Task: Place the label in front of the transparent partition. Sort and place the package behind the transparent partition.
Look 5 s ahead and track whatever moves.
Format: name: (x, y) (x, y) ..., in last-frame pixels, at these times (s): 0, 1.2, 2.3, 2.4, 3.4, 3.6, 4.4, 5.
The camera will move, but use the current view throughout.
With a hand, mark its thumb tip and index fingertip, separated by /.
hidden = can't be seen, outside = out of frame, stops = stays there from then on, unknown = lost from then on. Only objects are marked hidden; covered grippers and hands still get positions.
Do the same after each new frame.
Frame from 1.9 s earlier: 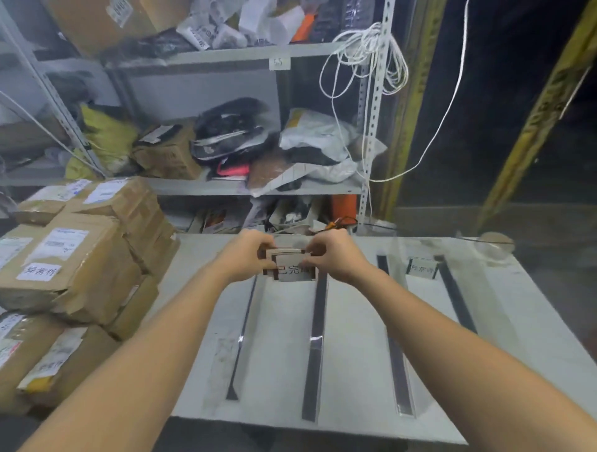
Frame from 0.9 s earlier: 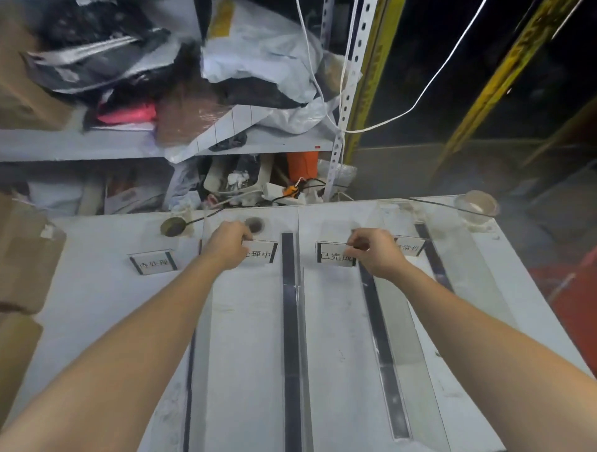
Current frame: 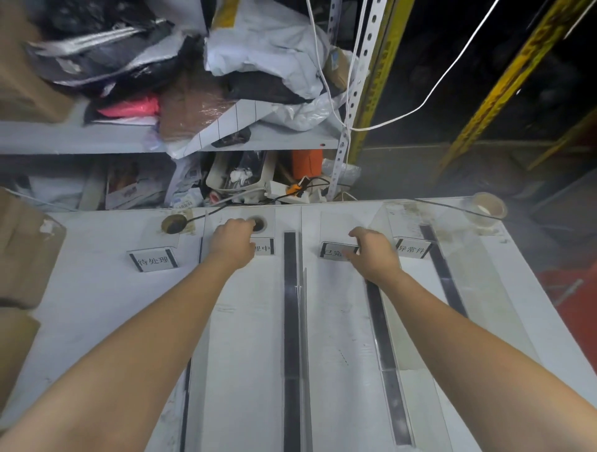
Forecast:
flat cardboard box labelled 异常件: hidden outside outside outside outside outside (471, 316) (435, 302)
left hand: (252, 241)/(248, 227) outside outside outside unknown
right hand: (345, 249)/(351, 235) outside outside outside unknown

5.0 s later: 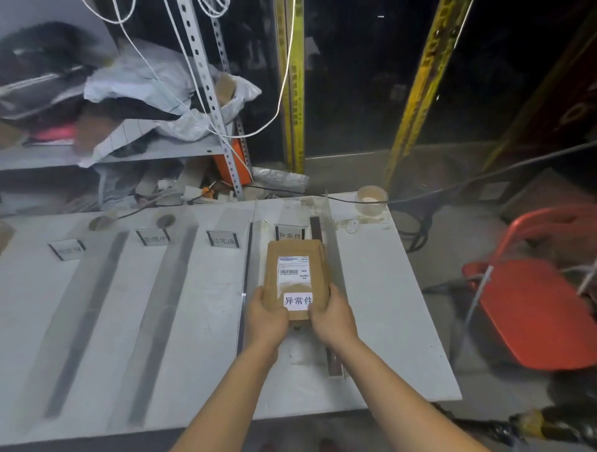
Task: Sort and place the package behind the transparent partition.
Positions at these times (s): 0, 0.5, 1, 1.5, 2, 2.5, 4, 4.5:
flat cardboard box labelled 异常件: (296, 278) (292, 284) (288, 288) stops
thick cardboard box labelled 处理中: outside outside outside outside outside outside outside (14, 290)
left hand: (281, 314)/(278, 290) (275, 318)/(274, 291) (273, 278)/(250, 256) (29, 297)/outside outside outside outside outside
right hand: (312, 304)/(318, 288) (300, 313)/(315, 293) (288, 280)/(302, 259) (105, 274)/(113, 232) outside outside outside outside/(27, 281)

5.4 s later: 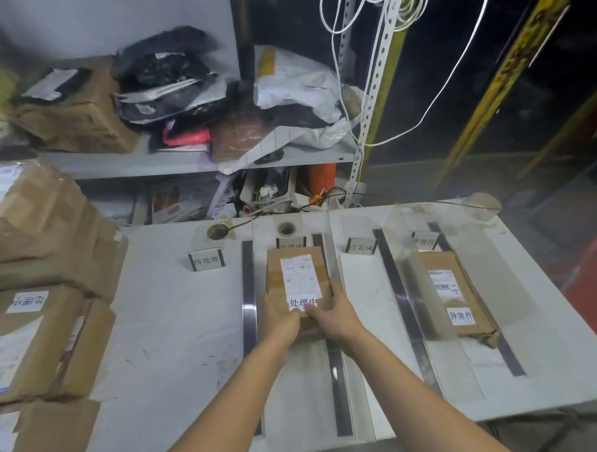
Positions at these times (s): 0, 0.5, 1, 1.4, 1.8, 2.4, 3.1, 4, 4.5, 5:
cardboard box with green tape: outside outside outside outside outside outside outside outside (59, 378) (368, 424)
transparent partition with dark base strip: (336, 326) (336, 326) (336, 326) (330, 312) (336, 317) (341, 332) stops
left hand: (303, 310)/(289, 289) (292, 306)/(275, 275) (281, 375)/(256, 338) (262, 413)/(261, 370) (268, 402)/(260, 367) (73, 387)/(59, 341) outside outside outside outside
right hand: (306, 307)/(316, 286) (315, 307)/(325, 277) (354, 376)/(364, 341) (366, 392)/(361, 359) (369, 391)/(368, 356) (202, 351)/(205, 306) outside outside outside outside

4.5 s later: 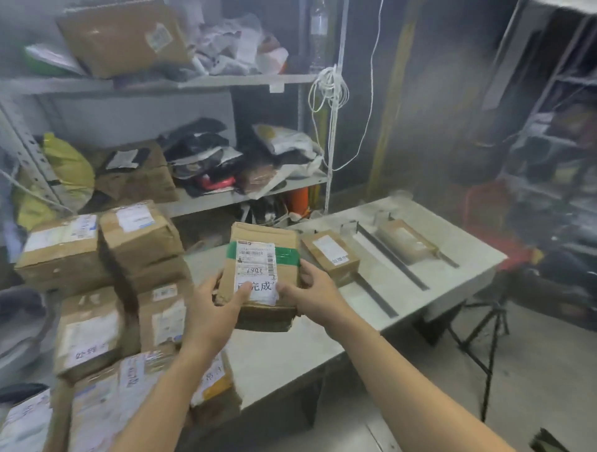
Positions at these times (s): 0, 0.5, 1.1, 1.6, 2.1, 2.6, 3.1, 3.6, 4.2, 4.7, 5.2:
cardboard box with green tape: (262, 274) (391, 261) (380, 238) (365, 248) (371, 242) stops
worn cardboard box with blue-marked label: (140, 233) (140, 233) (140, 233) (140, 233) (140, 233) (140, 233) (140, 233) (140, 233) (142, 231) (172, 216) (298, 196)
left hand: (250, 282)/(238, 273) (424, 252)/(404, 244) (401, 227)/(387, 222) (388, 237)/(378, 227) (385, 235)/(373, 225) (340, 228)/(317, 222) (232, 271)/(199, 260) (144, 251)/(111, 243) (128, 232)/(111, 232) (156, 228)/(139, 219) (297, 206)/(282, 193)
right hand: (277, 284)/(285, 259) (445, 255)/(446, 237) (413, 223)/(408, 215) (393, 233)/(388, 227) (391, 231)/(386, 223) (356, 222)/(344, 208) (280, 251)/(266, 229) (191, 233)/(188, 218) (150, 221)/(157, 215) (181, 224)/(181, 213) (316, 206)/(315, 198)

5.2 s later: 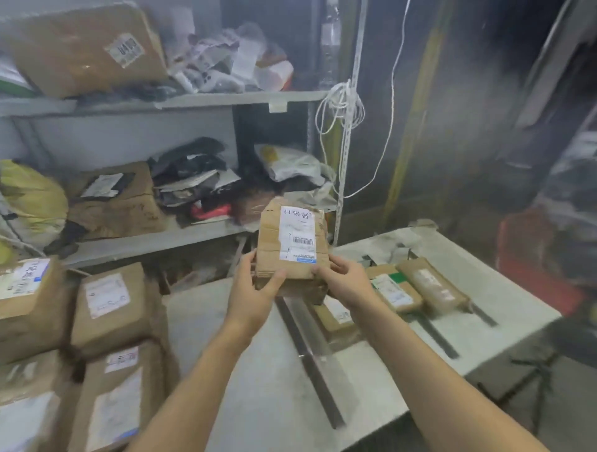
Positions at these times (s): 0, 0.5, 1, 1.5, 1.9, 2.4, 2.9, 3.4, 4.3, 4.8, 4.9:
worn cardboard box with blue-marked label: (293, 245) (458, 248) (460, 260) (439, 267) stops
taped square box labelled 待处理: (26, 296) (26, 296) (26, 296) (26, 296) (26, 296) (26, 296) (26, 296) (26, 296) (5, 296) (19, 275) (35, 270)
left hand: (284, 269)/(266, 250) (475, 259)/(458, 246) (473, 264)/(461, 258) (463, 272)/(452, 267) (466, 279)/(453, 268) (439, 266)/(414, 253) (320, 354)/(278, 338) outside/(18, 434) outside outside outside
right hand: (311, 268)/(311, 253) (504, 265)/(495, 255) (495, 263)/(487, 258) (475, 267)/(465, 263) (477, 268)/(467, 263) (452, 252)/(436, 237) (370, 308)/(346, 283) (203, 363)/(182, 333) outside/(8, 299) outside/(13, 287) outside/(29, 280)

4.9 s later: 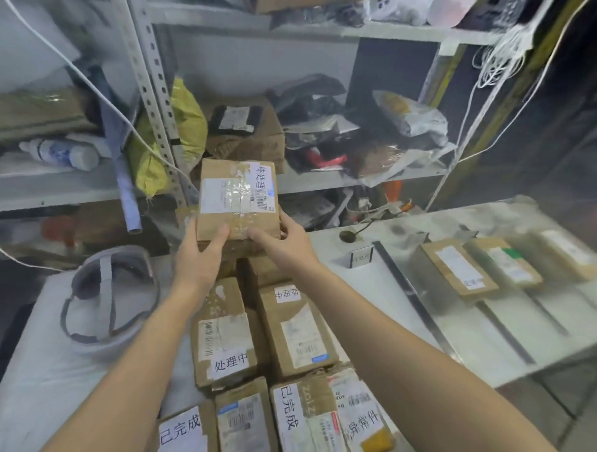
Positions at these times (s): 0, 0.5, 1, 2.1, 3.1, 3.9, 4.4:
taped square box labelled 待处理: (238, 202) (391, 234) (401, 287) (393, 292) stops
small narrow box labelled 处理中: hidden (209, 242) (209, 242) (209, 242) (208, 240) (231, 201) (430, 228)
left hand: (226, 222)/(215, 211) (400, 260)/(383, 243) (416, 307)/(400, 295) (377, 285)/(355, 258) (195, 265)/(178, 252) (235, 226)/(212, 209) (471, 261)/(448, 233)
right hand: (248, 227)/(257, 213) (424, 262)/(422, 244) (433, 304)/(426, 293) (421, 267)/(407, 238) (223, 253)/(227, 252) (245, 230)/(247, 211) (489, 261)/(481, 239)

